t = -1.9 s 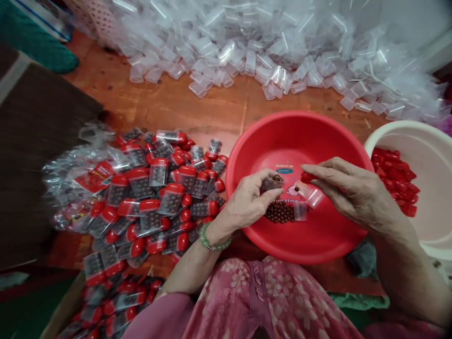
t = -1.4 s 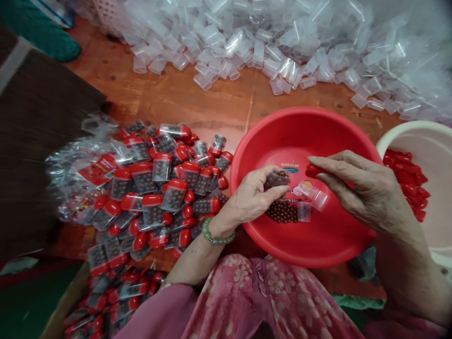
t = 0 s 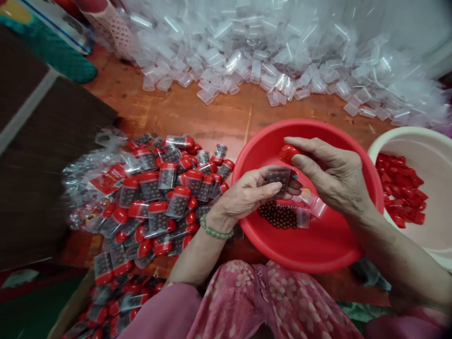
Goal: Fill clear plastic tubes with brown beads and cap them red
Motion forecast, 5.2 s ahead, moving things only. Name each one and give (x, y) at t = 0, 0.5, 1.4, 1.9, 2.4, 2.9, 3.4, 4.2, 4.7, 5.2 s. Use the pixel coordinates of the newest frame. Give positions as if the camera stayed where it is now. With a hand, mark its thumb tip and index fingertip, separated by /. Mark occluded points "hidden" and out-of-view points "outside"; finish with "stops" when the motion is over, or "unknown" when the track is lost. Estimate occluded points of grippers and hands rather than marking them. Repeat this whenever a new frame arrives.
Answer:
clear plastic tube with brown beads: (278, 178) (276, 183) (276, 185) (280, 181) (182, 209) hidden hidden hidden hidden hidden
red cap: (289, 153) (279, 169) (278, 171) (278, 162) (187, 196) hidden hidden hidden hidden hidden
clear plastic tube: (303, 218) (303, 218) (303, 218) (303, 218) (303, 218) (299, 201) (293, 190) (276, 206) (263, 219) (269, 203)
red plastic basin: (307, 194) (307, 194) (307, 194) (307, 194) (307, 194) (307, 194) (290, 180) (288, 179) (290, 177) (294, 185)
left hand: (285, 185)/(297, 177) (293, 184)/(289, 186) (289, 182)/(288, 190) (261, 144)/(266, 167) (169, 187)/(196, 193) (248, 214)/(237, 187) (247, 204)/(227, 174) (249, 203)/(230, 172) (250, 200)/(231, 171) (243, 202)/(228, 170)
right hand: (290, 159)/(279, 142) (284, 174)/(271, 164) (269, 197)/(270, 159) (259, 186)/(258, 153) (303, 211)/(300, 202) (298, 195)/(300, 195) (296, 191)/(295, 191) (276, 223)/(263, 220) (268, 225)/(262, 225) (273, 218)/(257, 201)

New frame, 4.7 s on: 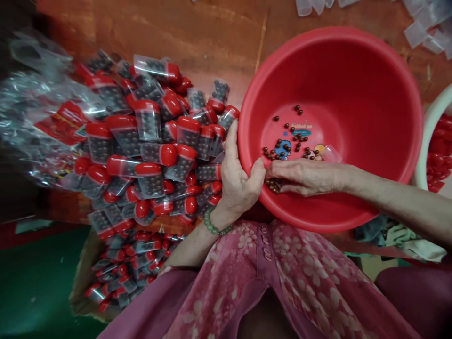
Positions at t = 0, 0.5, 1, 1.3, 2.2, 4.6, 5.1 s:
clear plastic tube: (274, 183) (306, 162) (328, 155) (321, 146) (317, 151) (335, 122) (321, 116)
red plastic basin: (330, 129) (334, 141) (331, 150) stops
left hand: (263, 160)/(239, 118) (259, 161)/(237, 112) (317, 168)/(313, 128) (313, 159)/(313, 125) (320, 170)/(314, 147) (326, 134)/(313, 116) (320, 130)/(308, 112)
right hand: (280, 189)/(272, 188) (299, 183)/(276, 161) (315, 173)/(292, 141) (318, 162)/(313, 148) (319, 164)/(320, 154) (396, 142)/(421, 122) (407, 144)/(408, 147)

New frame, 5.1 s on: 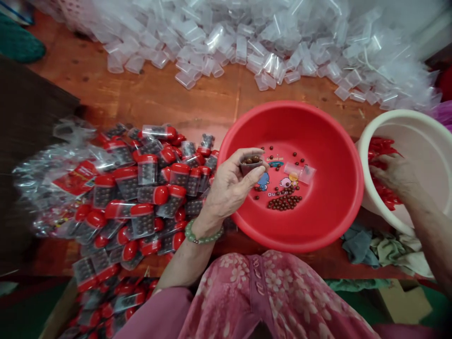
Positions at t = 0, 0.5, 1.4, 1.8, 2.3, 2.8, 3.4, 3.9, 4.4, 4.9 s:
clear plastic tube: (251, 166) (253, 165) (260, 179) (262, 178) (255, 170) (254, 169) (260, 176) (244, 166) (233, 163) (241, 171)
red cap: hidden hidden (298, 156) (278, 171) (282, 160) (274, 156) (272, 141) (255, 154) (263, 163) (271, 153)
left hand: (269, 168)/(264, 155) (267, 174)/(264, 155) (277, 191)/(278, 177) (278, 188)/(279, 173) (266, 177)/(270, 166) (265, 174)/(269, 166) (269, 179)/(271, 175) (269, 167)/(265, 151) (256, 159)/(256, 146) (256, 167)/(263, 150)
right hand: (366, 165)/(368, 167) (314, 142)/(315, 138) (296, 155)/(298, 154) (277, 171)/(281, 170) (279, 157)/(286, 163) (274, 160)/(281, 166) (270, 145)/(272, 141) (255, 153)/(267, 159) (269, 178)/(260, 166) (278, 154)/(276, 142)

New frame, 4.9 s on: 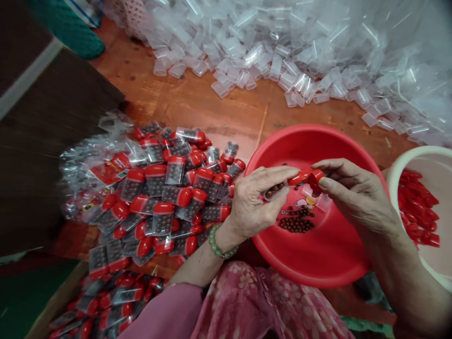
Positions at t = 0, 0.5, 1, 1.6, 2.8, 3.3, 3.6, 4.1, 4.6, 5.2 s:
clear plastic tube: (274, 190) (279, 189) (283, 188) (281, 193) (283, 191) (279, 192) (263, 197) (155, 162) (161, 183) (161, 183)
red cap: (308, 177) (314, 180) (307, 171) (289, 181) (283, 176) (280, 170) (233, 166) (165, 160) (165, 168) (165, 168)
red plastic basin: (316, 204) (316, 204) (316, 204) (316, 204) (316, 204) (316, 204) (316, 204) (316, 204) (315, 199) (313, 193)
clear plastic tube: hidden hidden hidden hidden hidden hidden hidden (310, 189) (310, 189) (311, 199)
left hand: (289, 188)/(301, 174) (293, 200)/(317, 175) (307, 203)/(307, 184) (310, 208)/(293, 201) (314, 204)/(293, 208) (276, 155)/(306, 175) (263, 168)/(284, 169) (175, 157)/(163, 140) unknown
right hand: (316, 179)/(313, 167) (311, 183)/(316, 172) (304, 176)/(319, 165) (286, 189)/(289, 185) (271, 209)/(268, 171) (275, 206)/(274, 159) (263, 208)/(249, 169) (309, 171)/(306, 165) (292, 178)/(290, 180) (309, 199)/(311, 193)

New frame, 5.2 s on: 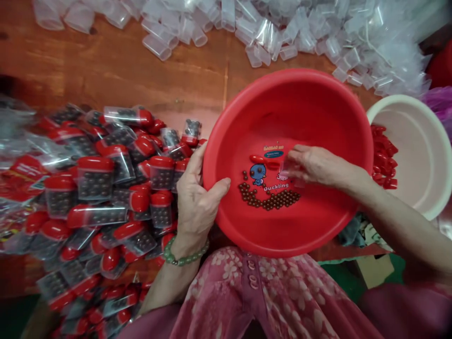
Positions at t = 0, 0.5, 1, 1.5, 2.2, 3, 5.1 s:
red plastic basin: (288, 163) (283, 156) (279, 157) (280, 150) (273, 148) (282, 156) (271, 155)
clear plastic tube: (290, 169) (285, 172) (303, 157) (301, 160) (287, 174) (262, 200) (274, 210)
left hand: (232, 179)/(215, 143) (233, 176)/(222, 138) (237, 183)/(217, 136) (241, 180)/(224, 135) (234, 172)/(226, 132) (233, 163)/(226, 130) (233, 157)/(227, 130)
right hand: (287, 170)/(289, 164) (284, 176)/(284, 172) (306, 152)/(300, 150) (301, 164)/(301, 163) (291, 194)/(287, 196) (260, 212)/(243, 202) (268, 230)/(254, 210)

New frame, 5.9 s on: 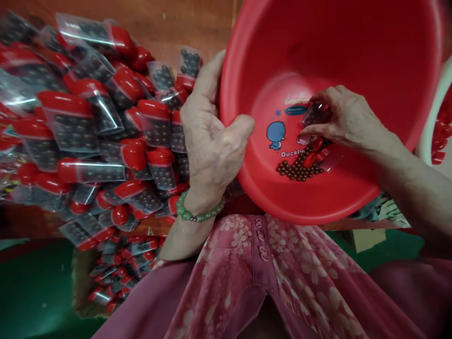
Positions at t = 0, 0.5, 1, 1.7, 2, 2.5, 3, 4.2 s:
red plastic basin: (331, 92) (317, 95) (325, 87) (350, 115) stops
clear plastic tube: (316, 115) (290, 159) (292, 154) (327, 106) (310, 113) (303, 105) (309, 92) (301, 109)
left hand: (272, 107)/(252, 48) (252, 97)/(243, 37) (252, 87)/(238, 43) (320, 121)/(319, 111) (313, 122)/(300, 130) (332, 106)/(308, 112) (329, 108)/(309, 93) (342, 128)/(319, 111)
right hand: (300, 131)/(303, 106) (282, 174)/(282, 156) (288, 162)/(277, 156) (361, 102)/(302, 98) (320, 145)/(318, 98) (308, 139)/(314, 119) (329, 119)/(344, 115) unknown

